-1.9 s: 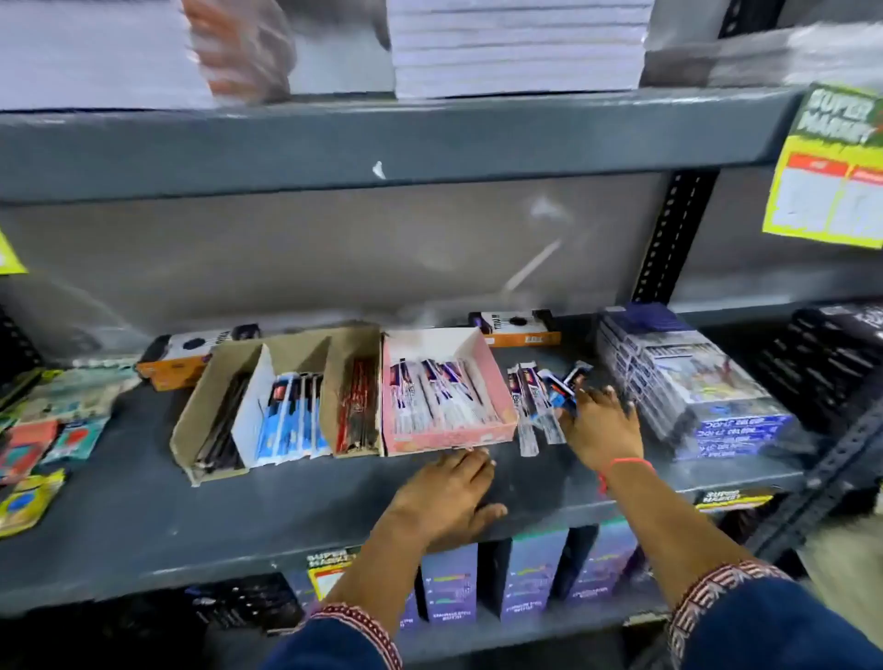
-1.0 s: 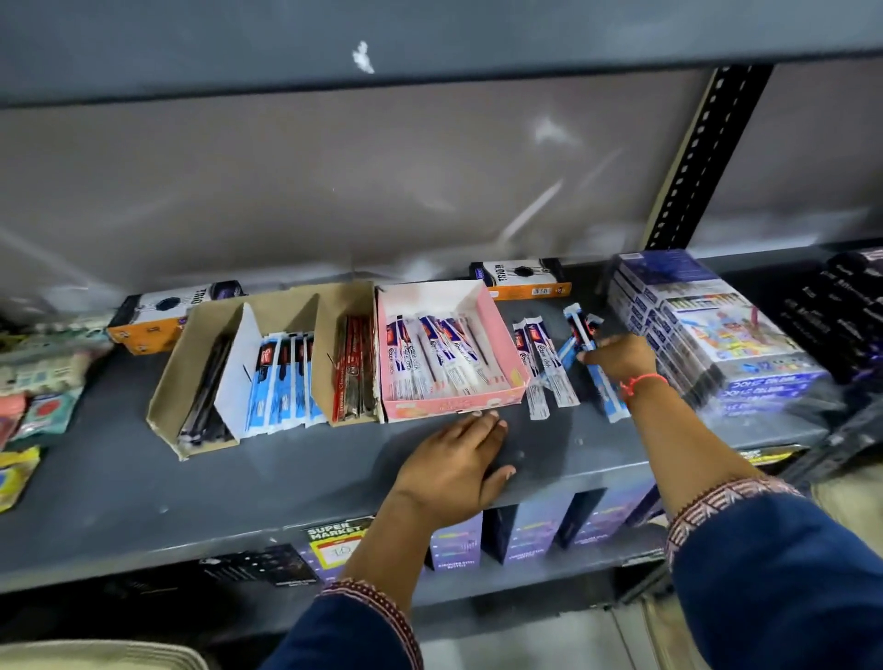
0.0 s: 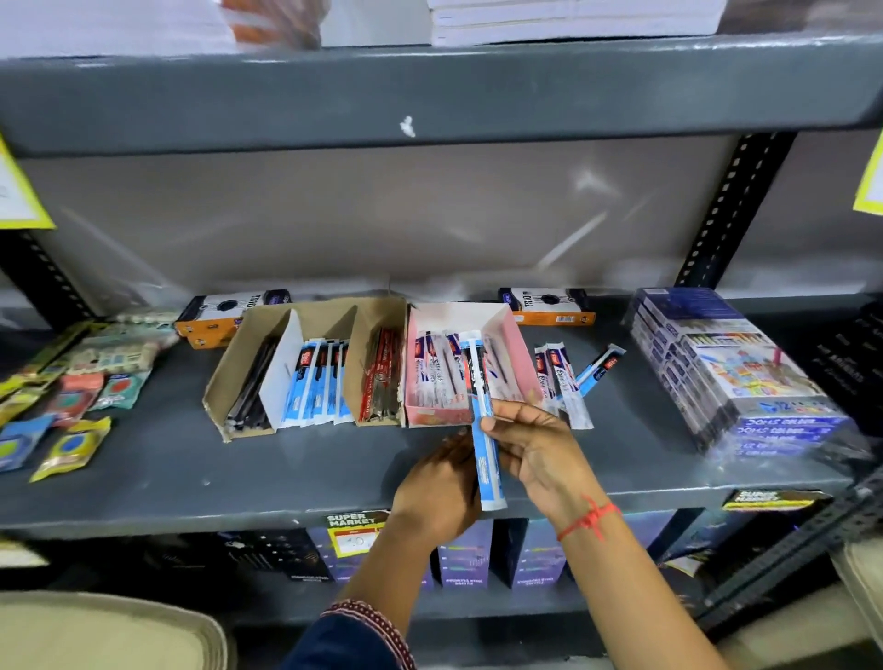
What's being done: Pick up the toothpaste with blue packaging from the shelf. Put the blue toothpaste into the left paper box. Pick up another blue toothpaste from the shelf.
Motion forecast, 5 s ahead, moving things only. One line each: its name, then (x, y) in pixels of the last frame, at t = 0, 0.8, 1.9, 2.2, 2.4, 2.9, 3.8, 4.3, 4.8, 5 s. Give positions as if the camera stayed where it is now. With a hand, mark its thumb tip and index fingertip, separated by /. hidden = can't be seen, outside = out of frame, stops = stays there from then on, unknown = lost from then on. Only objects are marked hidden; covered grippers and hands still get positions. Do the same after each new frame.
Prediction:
blue toothpaste packet: (481, 421) (292, 418) (303, 388) hidden hidden hidden hidden hidden hidden hidden
blue toothpaste packet: (596, 370) (596, 370) (596, 370) (596, 370) (596, 370) (608, 352) (590, 360) (580, 342) (541, 331) (478, 350)
left hand: (474, 484)/(480, 447) (266, 464)/(245, 432) (256, 460)/(247, 434) (286, 455)/(243, 432) (352, 455)/(308, 431) (434, 448)/(390, 418) stops
right hand: (476, 429)/(477, 413) (310, 420)/(293, 404) (313, 360)/(309, 366) (351, 336)/(340, 331) (418, 348)/(403, 341) (586, 377)/(603, 363) (585, 367)/(611, 361) (579, 347)/(605, 323) (536, 352)/(540, 347) (470, 373)/(476, 368)

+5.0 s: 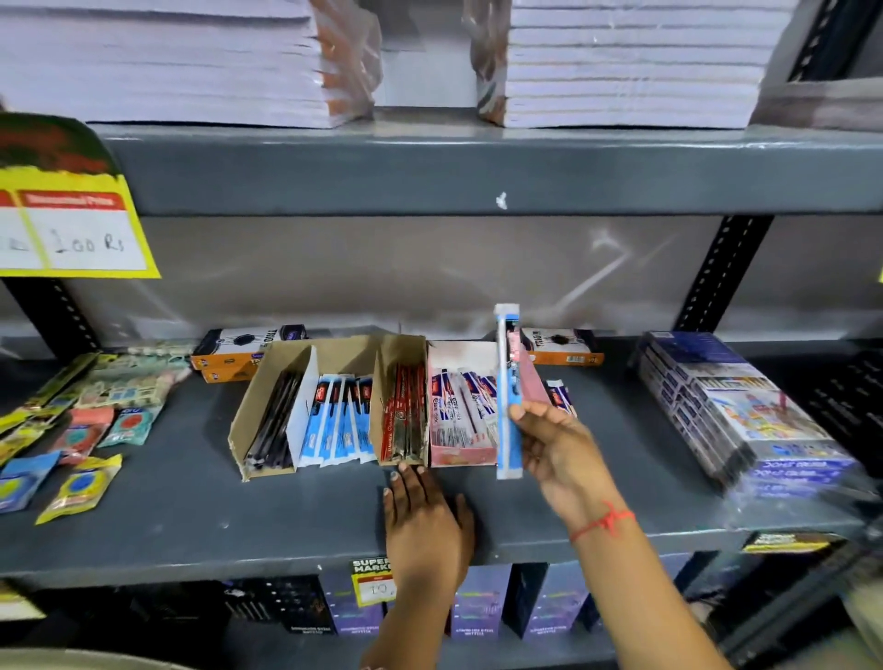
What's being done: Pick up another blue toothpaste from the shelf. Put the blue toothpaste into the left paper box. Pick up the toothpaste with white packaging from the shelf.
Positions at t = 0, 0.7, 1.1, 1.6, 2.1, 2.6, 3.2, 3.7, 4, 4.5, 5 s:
blue toothpaste packet: (509, 391) (439, 424) (362, 434) (334, 415) (333, 404) hidden hidden hidden hidden hidden hidden
white toothpaste packet: (561, 401) (561, 401) (561, 401) (561, 401) (561, 401) (561, 401) (561, 401) (570, 426) (578, 414) (561, 397) (547, 366)
left hand: (456, 491)/(411, 459) (449, 527)/(427, 492) (322, 502)/(288, 474) (293, 516)/(261, 492) (293, 505)/(256, 471) (302, 503)/(258, 475) (483, 504)/(435, 464) (496, 502)/(453, 461) stops
right hand: (504, 414)/(512, 410) (437, 455)/(435, 454) (374, 458)/(360, 442) (344, 433)/(337, 422) (340, 420)/(349, 398) (382, 432)/(360, 410) (597, 444)/(588, 416) (590, 447)/(590, 441) (577, 439)/(589, 434) (555, 437)/(564, 430) (544, 408)/(549, 399)

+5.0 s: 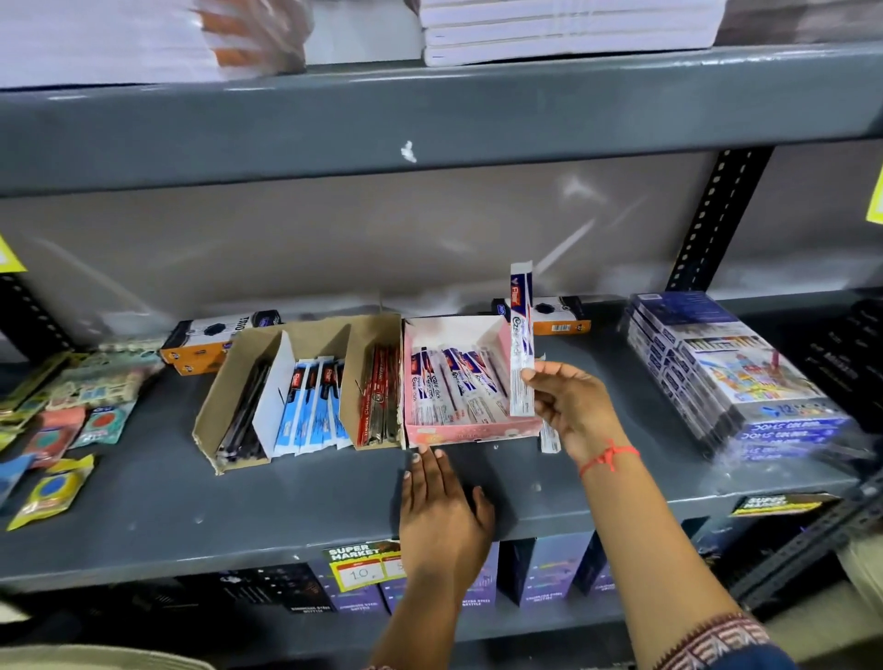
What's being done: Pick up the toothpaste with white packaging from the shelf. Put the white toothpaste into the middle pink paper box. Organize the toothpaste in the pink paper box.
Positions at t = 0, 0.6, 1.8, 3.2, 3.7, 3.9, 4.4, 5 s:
white toothpaste packet: (521, 338) (491, 377) hidden hidden hidden hidden hidden hidden
white toothpaste packet: (549, 435) hidden (546, 351) (452, 377) hidden hidden hidden hidden
left hand: (473, 481)/(430, 441) (474, 506)/(439, 480) (475, 485)/(433, 448) (430, 513)/(406, 486) (437, 485)/(396, 441) (438, 498)/(400, 459) (434, 490)/(398, 451) (433, 511)/(404, 478)
right hand: (520, 382)/(524, 373) (518, 377)/(508, 377) (540, 383)/(541, 379) (458, 406)/(456, 402) (469, 396)/(463, 375) (476, 392)/(476, 379) (463, 391)/(462, 392) (510, 383)/(508, 367)

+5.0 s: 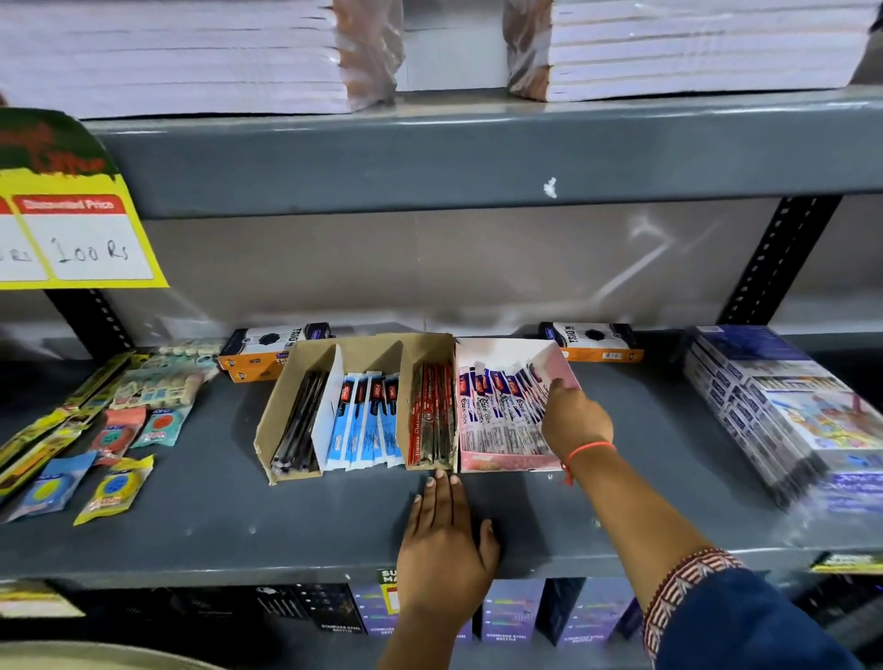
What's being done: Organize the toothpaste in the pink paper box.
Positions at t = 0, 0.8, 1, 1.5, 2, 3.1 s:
left hand: (486, 540)/(454, 502) (486, 545)/(453, 504) (488, 539)/(458, 509) (487, 538)/(457, 511) (476, 500)/(429, 446) (403, 490)/(382, 448)
right hand: (566, 411)/(562, 394) (473, 434)/(475, 396) (472, 436)/(480, 397) (466, 430)/(466, 394) (490, 417)/(495, 377) (497, 439)/(501, 411)

